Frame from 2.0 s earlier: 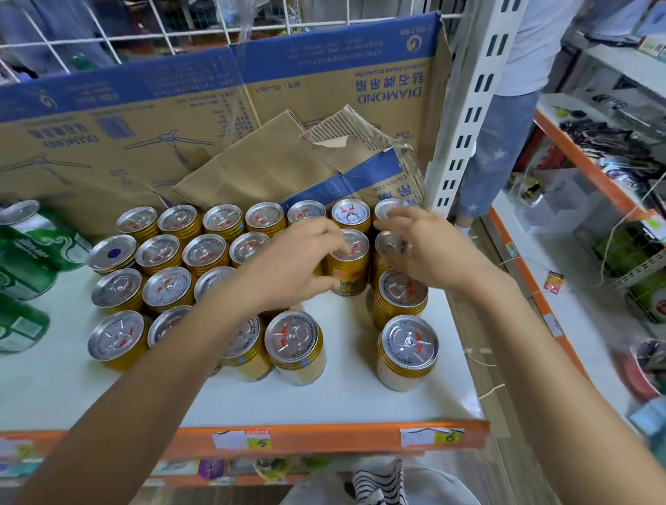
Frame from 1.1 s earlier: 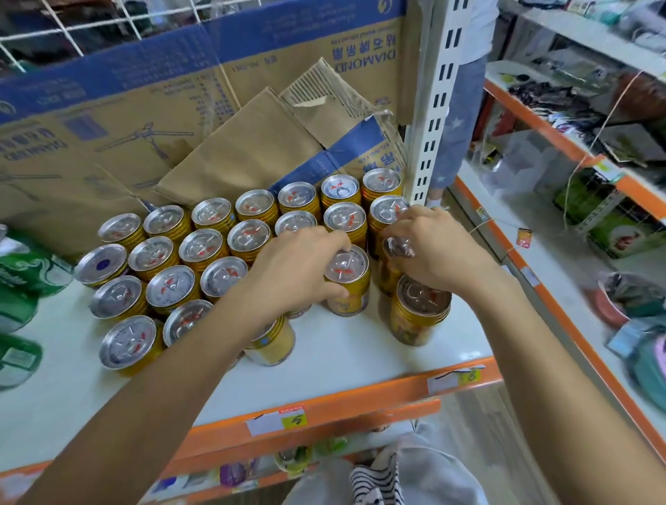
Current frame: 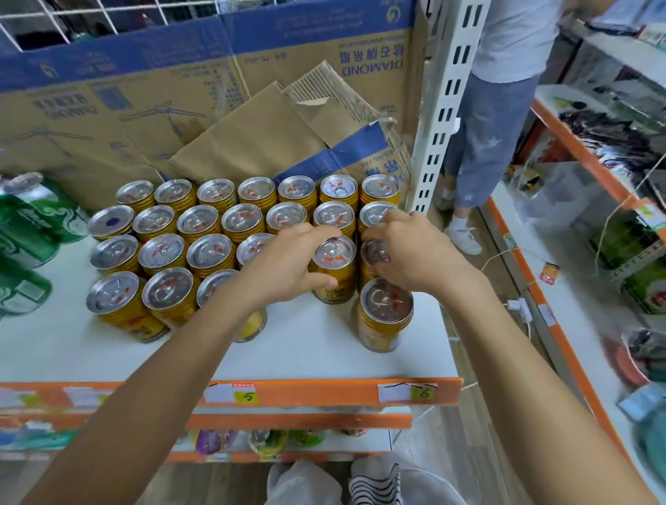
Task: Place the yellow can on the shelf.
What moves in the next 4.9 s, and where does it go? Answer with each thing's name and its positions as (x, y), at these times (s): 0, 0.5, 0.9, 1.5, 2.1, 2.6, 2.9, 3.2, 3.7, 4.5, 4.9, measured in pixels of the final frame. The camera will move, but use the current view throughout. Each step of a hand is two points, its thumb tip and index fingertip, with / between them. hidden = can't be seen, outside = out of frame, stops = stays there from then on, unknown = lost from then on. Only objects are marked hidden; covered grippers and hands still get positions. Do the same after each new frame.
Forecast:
yellow drink can: (239, 315) (239, 315) (239, 314) (327, 327) (338, 318) (332, 313) stops
yellow drink can: (286, 218) (286, 218) (286, 218) (286, 218) (286, 218) (293, 234) (296, 233) (277, 265) (272, 260) stops
left hand: (340, 278)/(343, 224) (313, 289)/(322, 236) (235, 323)/(274, 277) (338, 342)/(351, 280) (355, 332)/(359, 267) (299, 242)/(298, 206) (298, 245)/(296, 206) (272, 274)/(294, 232) (308, 206)/(290, 177) (291, 202)/(303, 194) (286, 206)/(290, 200)
right hand: (366, 257)/(358, 235) (363, 264)/(358, 229) (357, 303)/(348, 267) (367, 317)/(351, 280) (366, 315)/(351, 271) (331, 205)/(331, 193) (321, 192)/(322, 166) (321, 186)/(324, 180) (319, 184)/(322, 174) (320, 181)/(318, 175) (320, 179)/(316, 169)

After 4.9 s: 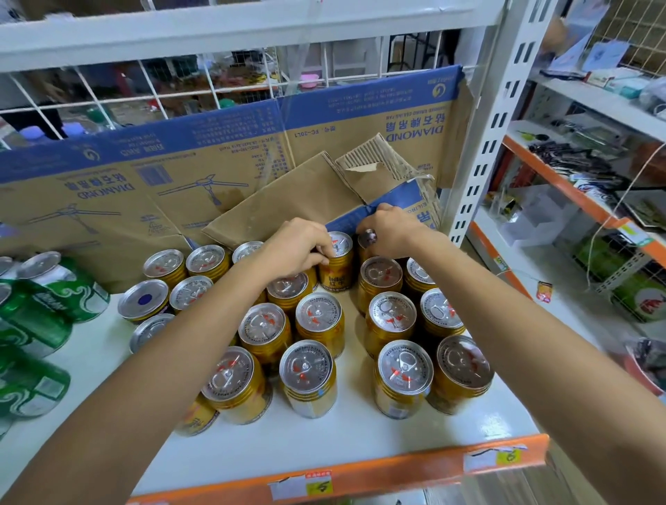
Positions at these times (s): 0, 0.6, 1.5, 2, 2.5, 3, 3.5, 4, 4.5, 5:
yellow drink can: (321, 323) (327, 322) (339, 297) (339, 294) (334, 283) stops
yellow drink can: (336, 261) (334, 247) stops
yellow drink can: (308, 378) (308, 378) (308, 378) (308, 378) (314, 385) (343, 347) (344, 335) (343, 333) (339, 325) (339, 325)
yellow drink can: (237, 384) (237, 384) (237, 384) (237, 384) (237, 384) (237, 384) (237, 384) (237, 384) (246, 391) (300, 408)
left hand: (325, 264)/(329, 257) (335, 334)/(341, 296) (341, 310)/(335, 262) (337, 301)/(331, 281) (329, 391)/(346, 335) (364, 337)/(329, 303) (350, 342)/(338, 316) (342, 348)/(325, 335) (270, 403)/(280, 349) (304, 441)/(325, 366)
right hand: (360, 236)/(351, 224) (362, 240)/(357, 230) (370, 274)/(359, 257) (370, 273)/(359, 259) (379, 299)/(365, 283) (376, 320)/(359, 295) (375, 326)/(359, 292) (376, 324)/(358, 295) (369, 343)/(347, 313) (381, 368)/(350, 338)

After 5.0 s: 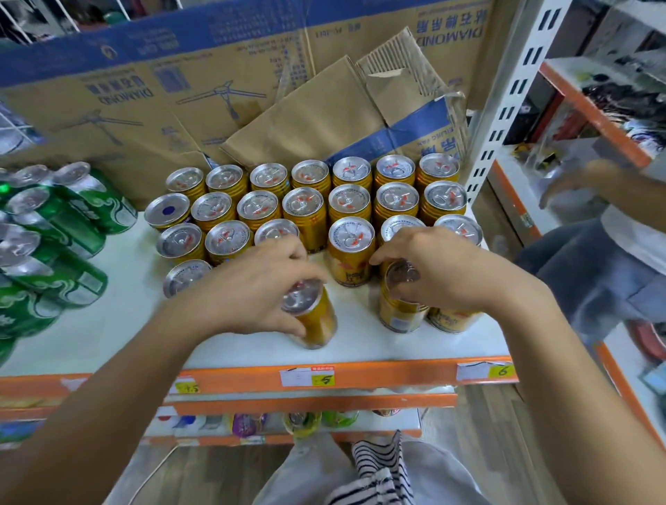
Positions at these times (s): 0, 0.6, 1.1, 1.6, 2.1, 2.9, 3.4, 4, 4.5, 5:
yellow drink can: (309, 311) (359, 300) (354, 294) stops
yellow drink can: (305, 214) (305, 214) (311, 216) (315, 217) (311, 242) (302, 252) stops
yellow drink can: (311, 175) (311, 175) (311, 175) (311, 175) (311, 175) (311, 188) stops
left hand: (311, 335)/(334, 276) (356, 318)/(373, 263) (319, 231)/(320, 211) (322, 205)/(314, 183) (306, 246)/(320, 208) (311, 182)/(298, 163) (305, 186)/(296, 182) (308, 182)/(300, 181) (310, 181)/(302, 180) (305, 186)/(302, 180)
right hand: (387, 278)/(360, 252) (406, 297)/(376, 258) (360, 230)/(351, 202) (328, 180)/(337, 170) (324, 179)/(338, 164) (346, 157)/(342, 153) (344, 160)/(342, 156) (345, 158)/(344, 160) (345, 157)/(344, 159) (346, 164)/(344, 159)

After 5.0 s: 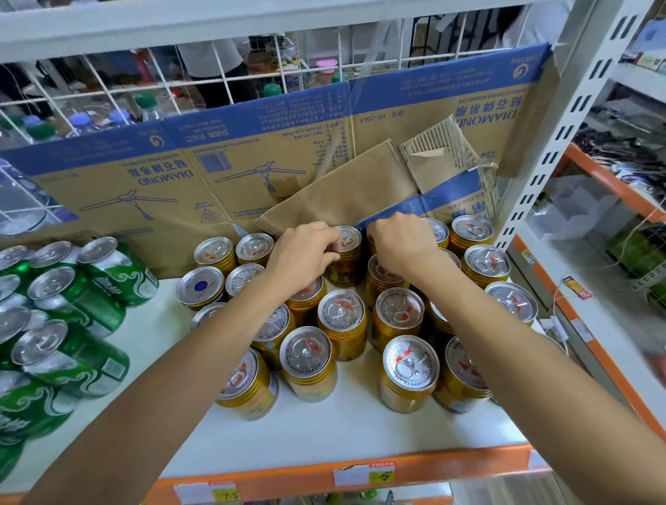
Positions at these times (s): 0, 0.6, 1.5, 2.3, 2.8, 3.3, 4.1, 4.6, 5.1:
yellow drink can: (342, 323) (342, 323) (347, 292) (346, 288) (345, 289) (342, 282) stops
yellow drink can: (344, 255) (343, 241) stops
yellow drink can: (309, 362) (309, 362) (309, 362) (309, 362) (309, 362) (322, 362) (352, 333) (345, 335) (345, 335)
yellow drink can: (274, 331) (274, 331) (274, 331) (274, 331) (274, 331) (274, 331) (274, 331) (286, 334) (296, 337)
left hand: (340, 254)/(336, 247) (374, 302)/(366, 276) (356, 301)/(342, 258) (355, 293)/(330, 282) (354, 292)/(329, 280) (329, 383)/(344, 324) (352, 347)/(372, 292) (323, 340)/(328, 281) (309, 359)/(308, 303)
right hand: (383, 232)/(377, 225) (383, 237)/(379, 230) (377, 250)/(377, 237) (379, 273)/(361, 257) (380, 271)/(362, 256) (393, 309)/(374, 287) (391, 313)/(372, 289) (392, 320)/(376, 286) (380, 384)/(363, 321)

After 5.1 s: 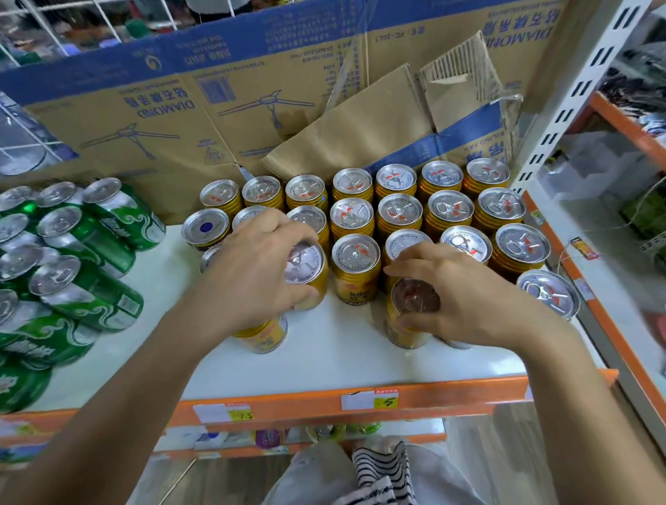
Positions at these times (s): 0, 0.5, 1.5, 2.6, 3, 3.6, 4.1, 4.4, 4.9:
yellow drink can: (306, 274) (362, 321) stops
yellow drink can: (309, 222) (309, 222) (308, 239) (287, 275) (287, 275) (287, 275) (287, 275) (287, 275) (296, 269)
left hand: (318, 294)/(318, 240) (369, 346)/(378, 296) (316, 255)/(311, 202) (320, 208)/(297, 199) (306, 204)/(298, 196) (308, 206)/(300, 197) (307, 210)/(299, 200) (309, 206)/(304, 184) (273, 262)/(322, 246)
right hand: (389, 317)/(373, 259) (404, 295)/(375, 256) (348, 194)/(336, 180) (351, 198)/(345, 201) (351, 200)/(340, 197) (349, 199)/(343, 194) (348, 197)/(343, 194) (345, 200)/(340, 191) (345, 198)/(337, 186)

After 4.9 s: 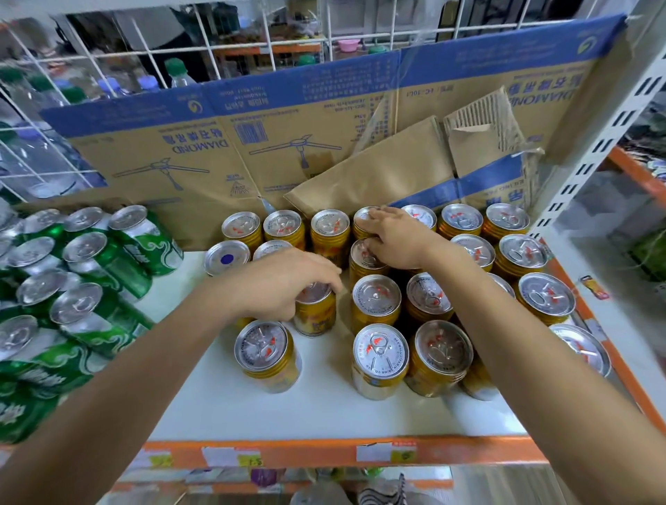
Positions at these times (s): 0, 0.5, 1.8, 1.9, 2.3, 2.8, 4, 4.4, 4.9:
yellow drink can: (314, 306) (324, 291) (328, 273) (326, 273) (323, 263) stops
yellow drink can: (267, 355) (267, 355) (267, 355) (267, 355) (279, 352) (315, 317) (322, 311) stops
yellow drink can: (254, 298) (254, 298) hidden hidden hidden hidden (196, 336) (198, 330) (258, 404)
left hand: (293, 300)/(343, 285) (320, 299)/(344, 251) (322, 284)/(317, 270) (321, 291)/(318, 271) (285, 368)/(301, 326) (314, 334)/(320, 291) (266, 326)/(265, 286) (258, 348)/(242, 299) (320, 420)/(317, 350)
right hand: (365, 236)/(356, 222) (364, 236)/(356, 221) (361, 241)/(359, 226) (355, 250)/(352, 225) (354, 306)/(336, 280) (352, 305)/(338, 278) (335, 307)/(319, 271) (311, 305)/(289, 270) (350, 324)/(333, 291)

